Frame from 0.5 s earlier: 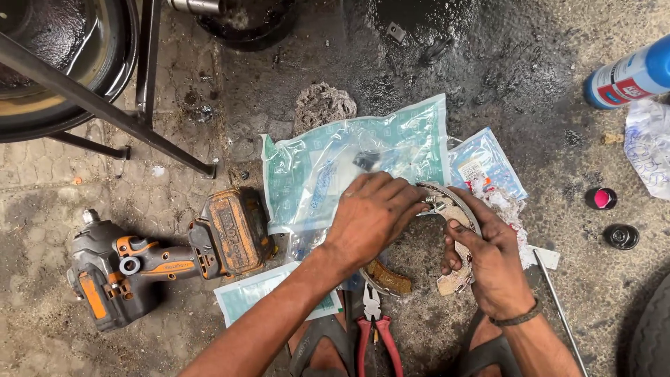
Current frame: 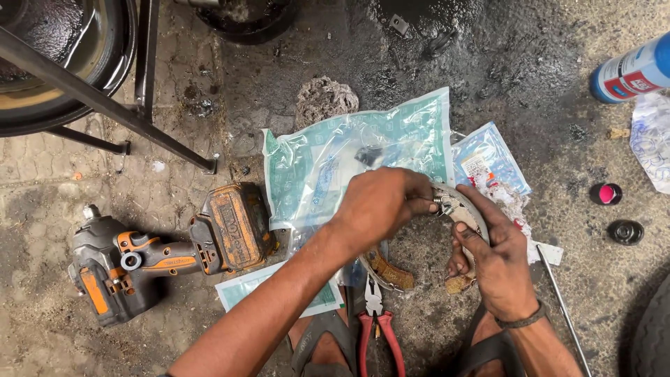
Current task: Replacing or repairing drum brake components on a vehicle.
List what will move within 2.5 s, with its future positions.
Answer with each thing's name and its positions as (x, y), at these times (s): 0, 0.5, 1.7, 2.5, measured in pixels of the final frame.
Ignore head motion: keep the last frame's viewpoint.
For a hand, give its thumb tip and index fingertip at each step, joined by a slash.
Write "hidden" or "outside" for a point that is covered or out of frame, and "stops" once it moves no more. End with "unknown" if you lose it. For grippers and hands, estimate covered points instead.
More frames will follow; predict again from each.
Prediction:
curved metal brake shoe: (468, 222) (468, 219) (484, 217) (518, 217)
curved metal brake shoe: (377, 262) (385, 263) (383, 271) (394, 207)
left hand: (435, 209)/(427, 202) (425, 230)/(423, 204) (429, 223)/(414, 208) (399, 192)/(400, 177)
right hand: (457, 230)/(460, 192) (454, 229)/(463, 192) (480, 224)/(474, 196) (516, 230)/(525, 194)

